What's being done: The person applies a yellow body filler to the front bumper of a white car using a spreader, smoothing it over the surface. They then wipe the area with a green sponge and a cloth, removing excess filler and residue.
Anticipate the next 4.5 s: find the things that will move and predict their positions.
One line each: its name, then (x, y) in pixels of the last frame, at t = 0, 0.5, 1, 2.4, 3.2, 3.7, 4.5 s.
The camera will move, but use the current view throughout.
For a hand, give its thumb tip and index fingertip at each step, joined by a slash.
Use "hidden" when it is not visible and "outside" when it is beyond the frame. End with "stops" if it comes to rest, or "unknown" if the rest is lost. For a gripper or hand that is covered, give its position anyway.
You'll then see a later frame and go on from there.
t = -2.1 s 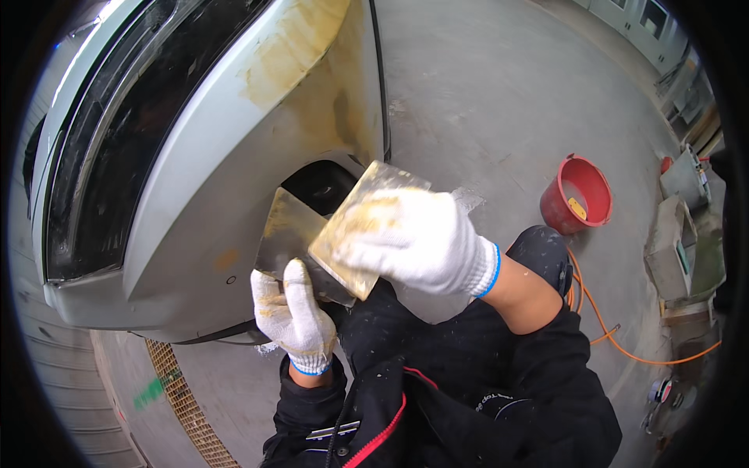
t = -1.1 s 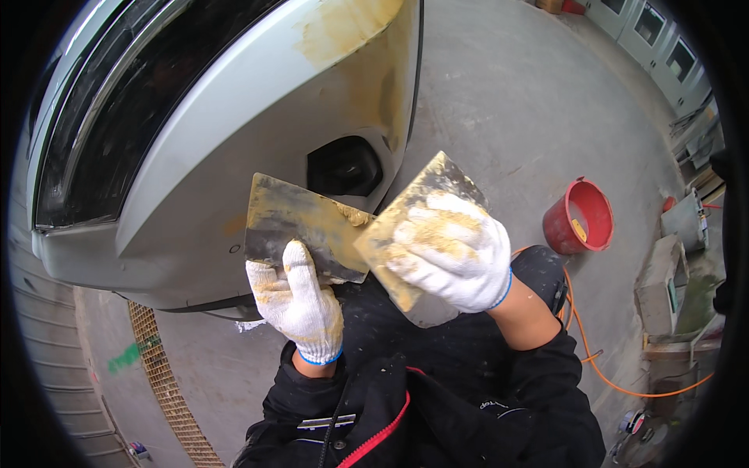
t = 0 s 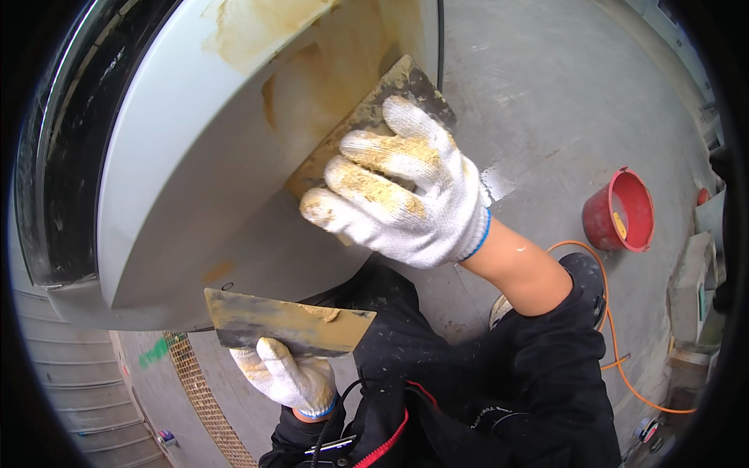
long rectangular metal filler spreader: (287, 323) (307, 332) (312, 321) (347, 309) (376, 309) (367, 293) (368, 290)
wide filler-stained metal spreader: (372, 146) (370, 107) (353, 133) (410, 156) (406, 57) (410, 144) (380, 44)
left hand: (259, 351)/(237, 314) (276, 354)/(251, 317) (280, 342)/(260, 305) (321, 329)/(293, 300) (351, 330)/(318, 306) (343, 312)/(314, 287) (348, 314)/(313, 290)
right hand: (341, 213)/(319, 204) (336, 184)/(296, 172) (315, 203)/(308, 184) (394, 211)/(385, 205) (387, 129)/(370, 113) (409, 204)/(400, 197) (372, 113)/(370, 74)

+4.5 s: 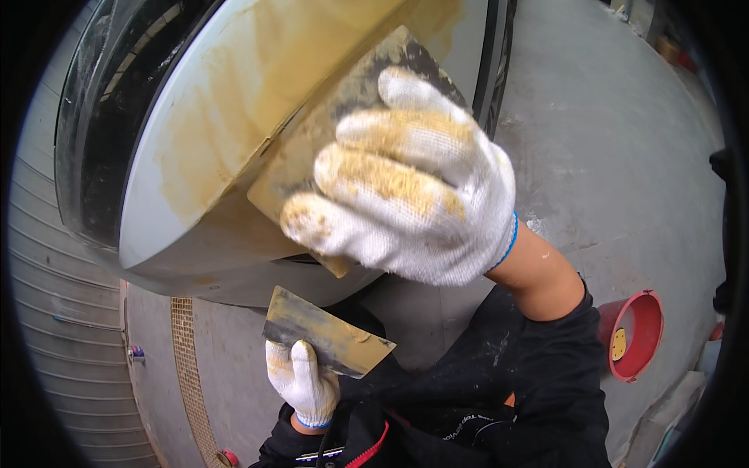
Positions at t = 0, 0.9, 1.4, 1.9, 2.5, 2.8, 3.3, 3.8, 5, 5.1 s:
long rectangular metal filler spreader: (324, 333) (327, 335) (328, 335) (331, 337) (328, 337) (330, 338) (329, 335) (328, 314) (279, 368) (269, 361)
wide filler-stained metal spreader: (358, 149) (349, 121) (357, 189) (387, 96) (365, 139) (399, 66) (389, 86) (412, 292) (354, 367) (357, 366)
left hand: (297, 346)/(282, 314) (302, 351)/(281, 319) (300, 352)/(282, 321) (301, 354)/(281, 321) (298, 352)/(280, 322) (300, 353)/(282, 323) (294, 347)/(279, 319) (308, 331)/(293, 290) (258, 373)/(260, 338) (244, 368)/(250, 337)
right hand: (336, 219)/(317, 201) (362, 173)/(312, 162) (363, 239)/(341, 232) (410, 133)/(374, 116) (382, 179)/(341, 173) (428, 95)/(381, 82) (427, 104)/(367, 106) (414, 307)/(393, 286) (351, 353)/(350, 338) (354, 351)/(359, 336)

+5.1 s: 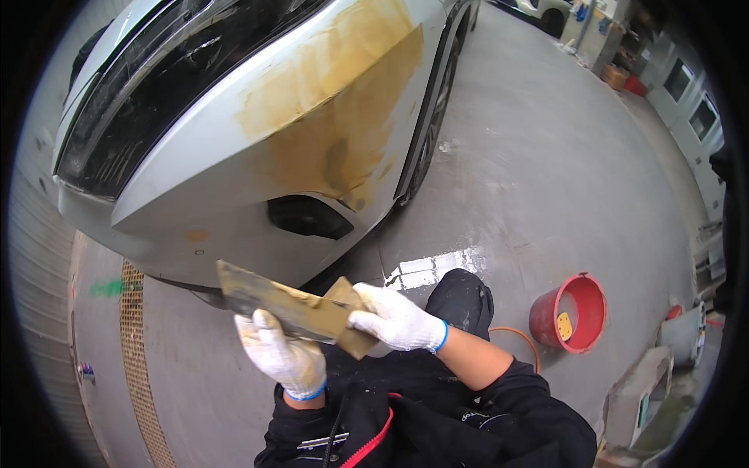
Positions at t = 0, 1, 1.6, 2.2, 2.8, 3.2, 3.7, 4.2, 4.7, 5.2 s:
long rectangular metal filler spreader: (284, 304) (220, 278) (211, 285) (209, 277) (212, 284) (248, 282) (281, 261) (151, 304) (169, 286) (186, 292)
wide filler-stained metal spreader: (352, 317) (376, 222) (308, 259) (339, 278) (308, 218) (431, 252) (352, 326) (405, 163) (404, 137) (324, 208)
left hand: (263, 310)/(264, 286) (199, 282)/(210, 260) (192, 289)/(197, 264) (182, 282)/(186, 260) (187, 289)/(188, 264) (219, 280)/(221, 257) (243, 267)/(246, 244) (157, 319)/(125, 306) (162, 297)/(134, 274) (209, 289)/(166, 290)
right hand: (352, 301)/(351, 292) (366, 235)/(378, 214) (297, 275)/(298, 248) (348, 284)/(340, 262) (317, 218)/(323, 211) (433, 254)/(443, 235) (345, 349)/(332, 335) (400, 174)/(407, 155) (403, 150)/(403, 132) (319, 225)/(315, 199)

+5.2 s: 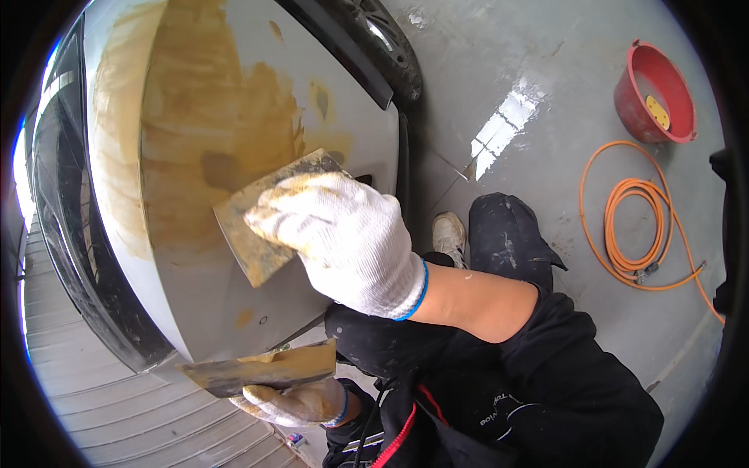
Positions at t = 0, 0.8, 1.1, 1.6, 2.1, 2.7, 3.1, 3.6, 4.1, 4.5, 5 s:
long rectangular metal filler spreader: (264, 367) (272, 367) (275, 367) (275, 368) (280, 362) (286, 357) (291, 353) (300, 351) (304, 346) stops
wide filler-stained metal spreader: (283, 215) (287, 98) (282, 183) (376, 155) (317, 84) (318, 205) (351, 197) (288, 70) (355, 70) (323, 86) (328, 204)
left hand: (288, 343)/(242, 386) (293, 344)/(253, 382) (293, 344)/(248, 379) (293, 350)/(255, 380) (295, 345)/(259, 375) (301, 341)/(263, 370) (295, 344)/(264, 366) (307, 340)/(273, 362) (314, 339)/(271, 360) (313, 333)/(280, 355) (313, 352)/(275, 357)
right hand: (300, 230)/(260, 224) (317, 108)/(294, 93) (324, 188)/(285, 169) (371, 170)/(365, 146) (344, 97)/(327, 76) (353, 210)/(321, 195) (373, 187)/(355, 176) (314, 80)/(291, 61) (365, 88)/(360, 61) (346, 100)/(329, 79) (364, 204)/(335, 195)

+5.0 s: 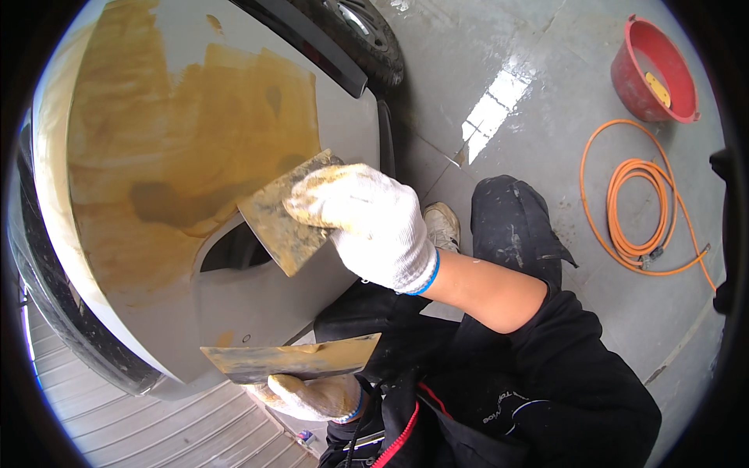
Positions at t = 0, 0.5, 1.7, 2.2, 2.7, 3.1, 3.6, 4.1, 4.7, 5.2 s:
long rectangular metal filler spreader: (293, 359) (291, 359) (312, 286) (306, 300) (305, 297) (286, 298) (274, 381) (271, 328) (234, 369) (241, 371)
wide filler-stained metal spreader: (295, 211) (336, 72) (403, 252) (360, 94) (364, 183) (398, 248) (252, 241) (369, 283) (226, 80) (174, 100)
left hand: (300, 365)/(259, 374) (286, 363)/(246, 362) (292, 301)/(268, 286) (297, 315)/(268, 305) (299, 309)/(276, 300) (266, 326)/(244, 301) (259, 406)/(240, 373) (256, 358)/(230, 336) (234, 391)/(207, 385) (240, 392)/(215, 388)
right hand: (337, 206)/(300, 202) (348, 90)/(346, 64) (402, 258)/(382, 238) (367, 109)/(363, 90) (392, 180)/(368, 173) (407, 246)/(388, 234) (276, 226)/(226, 237) (398, 280)/(355, 296) (249, 100)/(238, 62) (201, 110)/(178, 86)

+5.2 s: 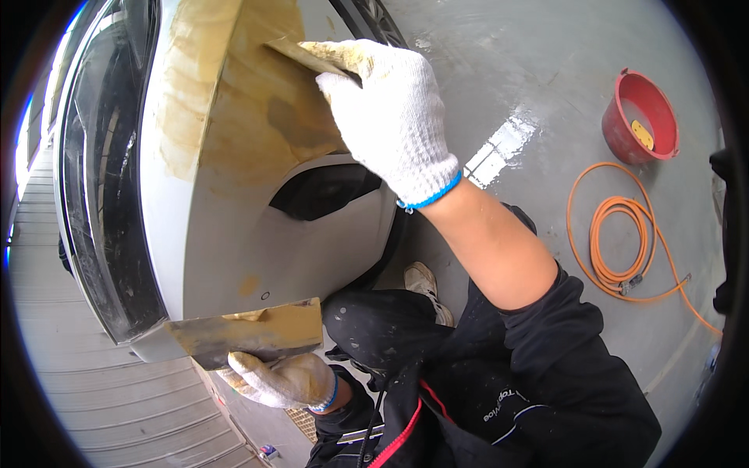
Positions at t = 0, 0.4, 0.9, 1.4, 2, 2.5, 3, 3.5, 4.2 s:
long rectangular metal filler spreader: (248, 333) (233, 348) (239, 344) (258, 272) (195, 339) (207, 329) (196, 362) (207, 352) (202, 373)
wide filler-stained metal spreader: (310, 61) (266, 197) (300, 51) (373, 224) (311, 48) (291, 60) (246, 224) (297, 25) (244, 210)
left hand: (243, 354)/(215, 348) (258, 344)/(217, 363) (251, 349)/(215, 355) (230, 295)/(217, 269) (213, 345)/(173, 354) (229, 333)/(185, 348) (225, 344)/(181, 379) (245, 343)/(195, 370) (229, 354)/(185, 386)
right hand: (330, 75)/(315, 53) (294, 190)/(261, 167) (327, 68)/(312, 47) (394, 230)/(358, 223) (328, 77)/(331, 40) (312, 76)/(295, 53) (285, 198)/(251, 178) (318, 42)/(299, 23) (247, 226)/(223, 208)

